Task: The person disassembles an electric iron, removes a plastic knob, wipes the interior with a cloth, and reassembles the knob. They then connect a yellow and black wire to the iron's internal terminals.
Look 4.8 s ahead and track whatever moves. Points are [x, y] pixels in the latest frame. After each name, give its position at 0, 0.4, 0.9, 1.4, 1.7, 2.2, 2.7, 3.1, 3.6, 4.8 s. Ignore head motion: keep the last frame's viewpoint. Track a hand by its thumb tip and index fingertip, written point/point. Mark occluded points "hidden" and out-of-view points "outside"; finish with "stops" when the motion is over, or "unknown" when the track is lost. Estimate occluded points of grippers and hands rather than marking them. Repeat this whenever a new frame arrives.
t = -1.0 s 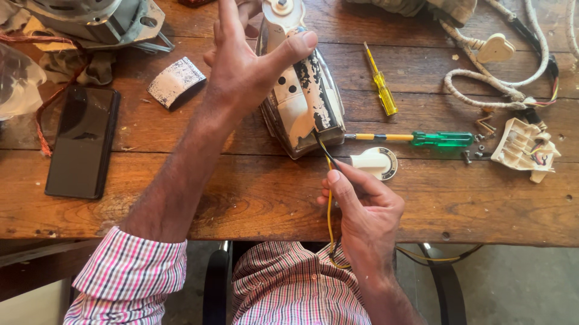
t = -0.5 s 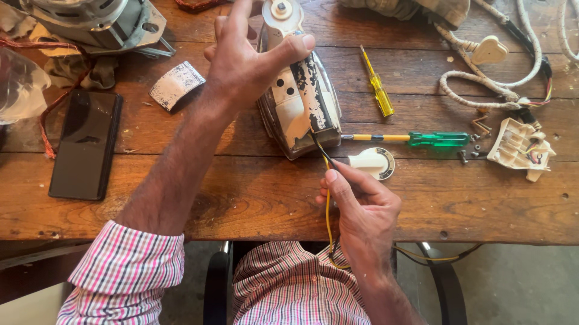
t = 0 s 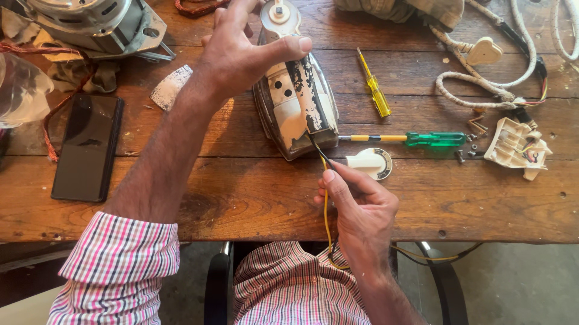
yellow and black wire: [326, 209] [326, 211] [325, 212] [325, 212] [325, 210] [325, 210] [325, 210] [324, 211] [324, 211] [362, 231]
left hand: [300, 52]/[268, 1] [298, 51]/outside [302, 52]/[291, 1] [310, 7]/outside outside outside [269, 27]/outside [269, 23]/[259, 12] [266, 27]/[257, 22] [350, 261]/[362, 248]
right hand: [330, 176]/[329, 162] [329, 176]/[329, 162] [330, 176]/[328, 162] [329, 175]/[329, 161] [329, 175]/[328, 162] [329, 176]/[329, 162] [329, 176]/[328, 162] [328, 177]/[327, 163] [329, 176]/[328, 162] [368, 250]/[374, 227]

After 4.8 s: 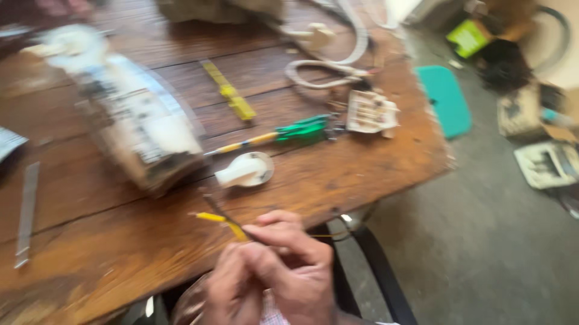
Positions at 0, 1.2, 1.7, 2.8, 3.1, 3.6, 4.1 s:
worn white and black electric iron: [131, 117] [131, 117] [131, 117] [131, 117] [131, 110] [138, 109] [115, 112]
yellow and black wire: [244, 238] hidden [165, 279] [208, 284] stops
right hand: [258, 254]/[257, 229] [433, 110]/[430, 101] [424, 117]/[423, 110] [252, 132]/[259, 96] [109, 128]/[125, 97] [151, 104]/[120, 65] [34, 118]/[7, 60]

